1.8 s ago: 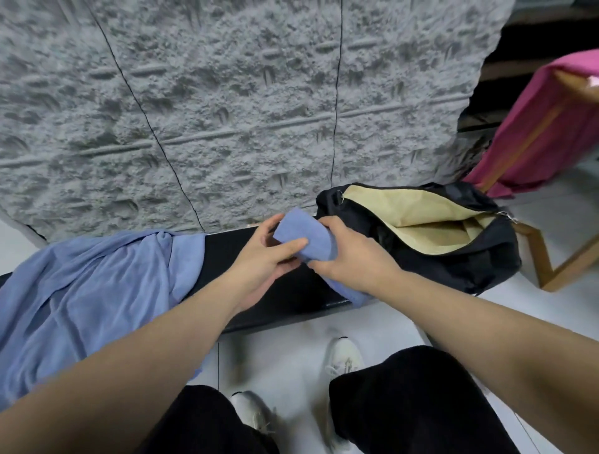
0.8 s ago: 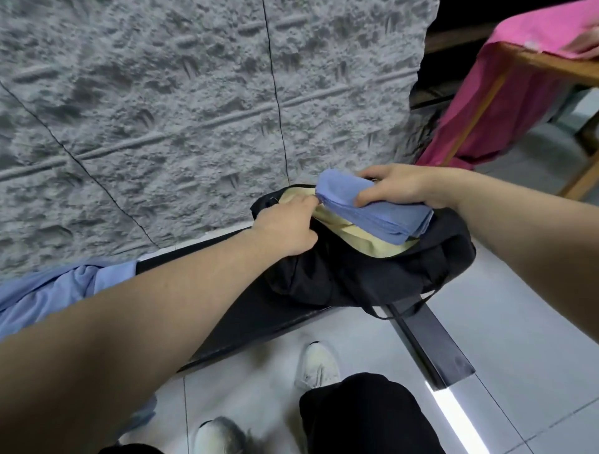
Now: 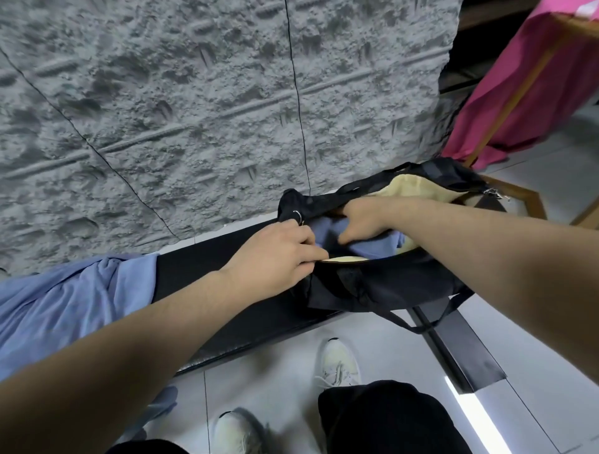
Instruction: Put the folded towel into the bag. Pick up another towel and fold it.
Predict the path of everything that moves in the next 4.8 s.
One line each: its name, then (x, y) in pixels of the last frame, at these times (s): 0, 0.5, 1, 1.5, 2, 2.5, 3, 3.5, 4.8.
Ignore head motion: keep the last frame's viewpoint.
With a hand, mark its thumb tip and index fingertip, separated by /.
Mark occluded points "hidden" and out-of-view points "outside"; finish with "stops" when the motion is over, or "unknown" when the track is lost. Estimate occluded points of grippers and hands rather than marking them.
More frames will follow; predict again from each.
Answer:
folded blue towel: (356, 240) (331, 239) hidden hidden hidden hidden hidden hidden hidden
black duffel bag with yellow lining: (393, 242) (397, 234) (396, 238) (394, 241) (394, 240) (386, 242) (399, 226) stops
loose blue towel: (108, 290) (108, 290) (108, 290) (108, 290) (108, 290) (108, 290) (108, 290) (108, 290) (119, 319)
left hand: (314, 258)/(323, 258) (320, 255)/(329, 255) (304, 255)/(307, 244) (295, 262)/(299, 255) (294, 263)/(301, 249) (288, 255)/(307, 240) (244, 299)/(264, 283) (146, 356)/(163, 338) (99, 360)/(99, 358)
right hand: (339, 241)/(341, 232) (321, 222)/(319, 227) (302, 225)/(303, 215) (298, 235)/(297, 225) (293, 242)/(297, 231) (343, 242)/(340, 252) (263, 263)/(268, 276) (182, 315)/(180, 325) (89, 351)/(108, 356)

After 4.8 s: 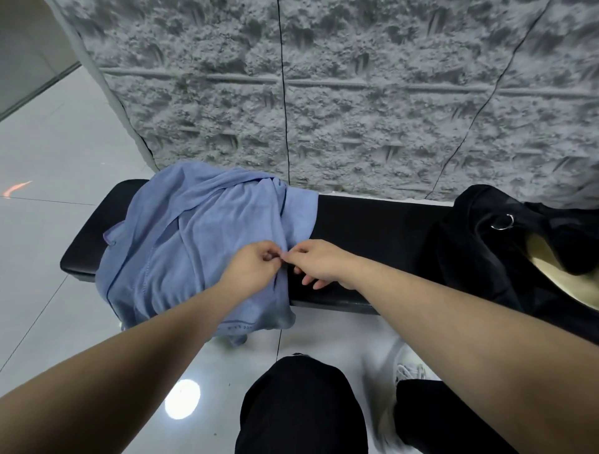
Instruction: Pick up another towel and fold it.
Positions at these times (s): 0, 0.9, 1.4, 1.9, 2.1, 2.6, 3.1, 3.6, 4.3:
loose blue towel: (264, 234) (322, 252) (341, 252) (344, 247) (351, 242) (390, 240) (401, 202) (379, 229) (372, 239)
left hand: (275, 261)/(283, 259) (276, 236)/(263, 227) (281, 227)/(286, 234) (249, 180)/(270, 187) (283, 196)/(298, 201) (354, 182)/(356, 203) (384, 117)/(380, 139) (351, 220)/(348, 200) (395, 281)/(388, 283)
right hand: (283, 250)/(286, 261) (371, 222)/(390, 218) (407, 234)/(381, 223) (435, 203)/(414, 213) (450, 190)/(427, 194) (532, 178)/(505, 179) (558, 109)/(545, 117) (448, 179)/(441, 173) (417, 293)/(429, 289)

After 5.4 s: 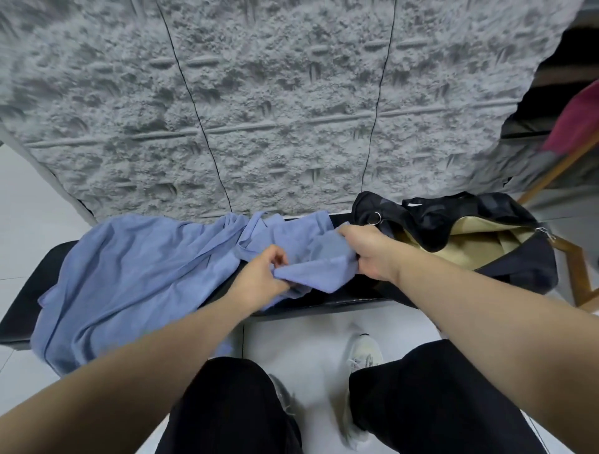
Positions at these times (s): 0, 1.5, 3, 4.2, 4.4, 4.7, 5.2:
loose blue towel: (299, 251) (281, 140) (316, 292) (291, 291) stops
left hand: (291, 281)/(285, 269) (234, 76)/(252, 74) (235, 227)/(227, 245) (271, 249)/(280, 250) (276, 246)/(277, 257) (272, 245)/(285, 249) (268, 251)/(276, 265)
right hand: (332, 232)/(330, 235) (358, 91)/(344, 86) (377, 250)/(385, 249) (308, 248)/(307, 254) (307, 260)/(308, 268) (309, 252)/(286, 246) (308, 255)/(281, 258)

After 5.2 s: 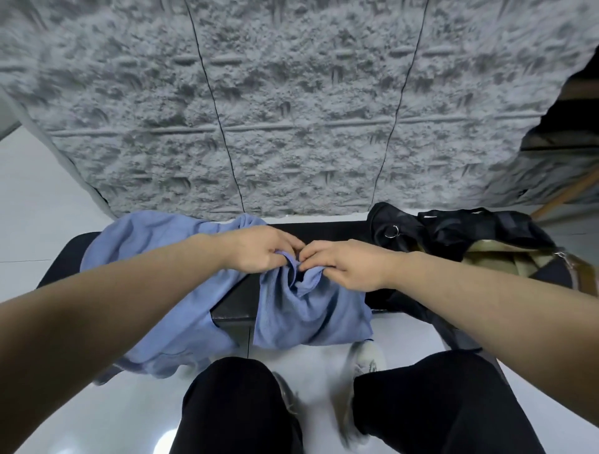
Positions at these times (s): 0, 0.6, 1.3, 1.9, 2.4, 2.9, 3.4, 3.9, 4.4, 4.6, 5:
loose blue towel: (309, 304) (311, 300) (302, 296) (296, 295) (299, 306) (296, 319) (310, 316) (311, 300) (315, 287) (313, 268) (304, 177)
left hand: (287, 261)/(293, 274) (258, 232)/(285, 230) (254, 236)/(284, 226) (231, 214)/(265, 217) (296, 260)/(314, 224) (284, 255)/(328, 252) (287, 272)/(324, 283) (230, 226)/(269, 221) (230, 232)/(234, 235) (232, 202)/(236, 208) (226, 113)/(232, 112)
right hand: (327, 268)/(299, 268) (348, 297)/(360, 304) (344, 313)/(353, 314) (335, 290)/(342, 304) (355, 268)/(327, 259) (366, 291)/(335, 271) (350, 276)/(339, 275) (379, 252)/(376, 223) (386, 226)/(398, 220) (383, 200)/(394, 195) (388, 122)/(381, 124)

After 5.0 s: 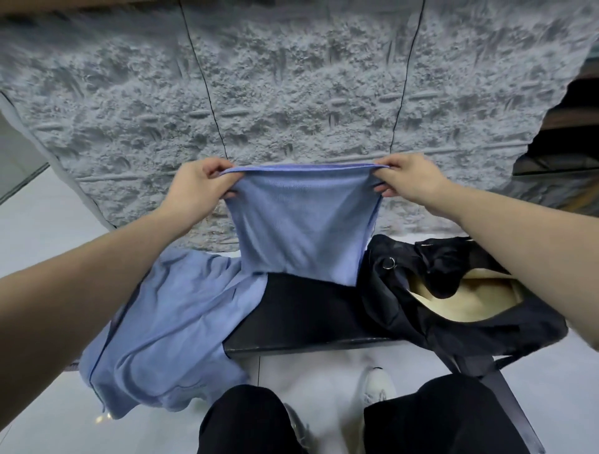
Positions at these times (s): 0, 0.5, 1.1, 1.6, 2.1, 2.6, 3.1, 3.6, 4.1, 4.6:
loose blue towel: (304, 220) (305, 269) (307, 316) (308, 325) (304, 308) (305, 308) (303, 306) (286, 286) (298, 309) (317, 295)
left hand: (238, 172)/(242, 171) (242, 284)/(255, 274) (245, 348)/(255, 347) (247, 343)/(250, 343) (260, 277)/(263, 277) (261, 278)/(263, 282) (258, 277)/(260, 279) (226, 274)/(227, 261) (235, 309)/(229, 313) (273, 337)/(283, 328)
right hand: (374, 170)/(368, 172) (380, 259)/(373, 262) (387, 330)/(380, 329) (378, 331)/(377, 333) (354, 274)/(348, 278) (352, 275)/(350, 279) (353, 278)/(356, 282) (347, 264)/(343, 260) (356, 260)/(351, 264) (320, 227)/(311, 217)

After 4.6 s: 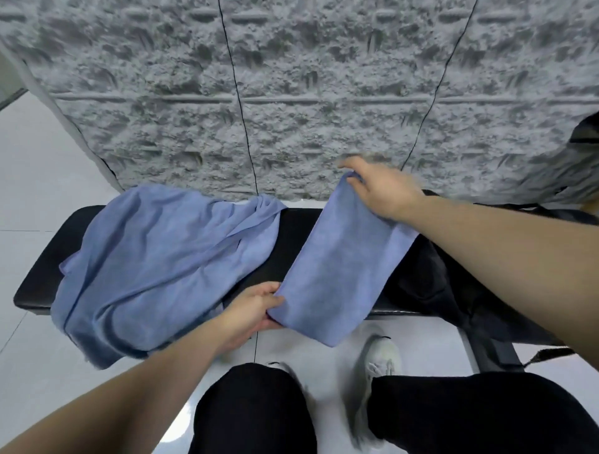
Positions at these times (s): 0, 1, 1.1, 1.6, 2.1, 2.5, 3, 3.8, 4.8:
loose blue towel: (342, 257) (323, 264) (324, 264) (320, 259) (318, 256) (327, 259) (332, 259) stops
left hand: (284, 302)/(296, 292) (294, 260)/(279, 270) (295, 259)/(282, 261) (285, 254)/(279, 254) (288, 273)/(273, 272) (288, 293)/(288, 292) (321, 315)/(318, 301) (307, 313)/(325, 298) (308, 307)/(322, 301)
right hand: (354, 174)/(343, 161) (341, 198)/(345, 192) (345, 208)/(352, 195) (348, 200)/(345, 179) (348, 242)/(358, 223) (361, 278)/(365, 253) (347, 322)/(348, 302) (373, 318)/(361, 297) (370, 308)/(362, 307)

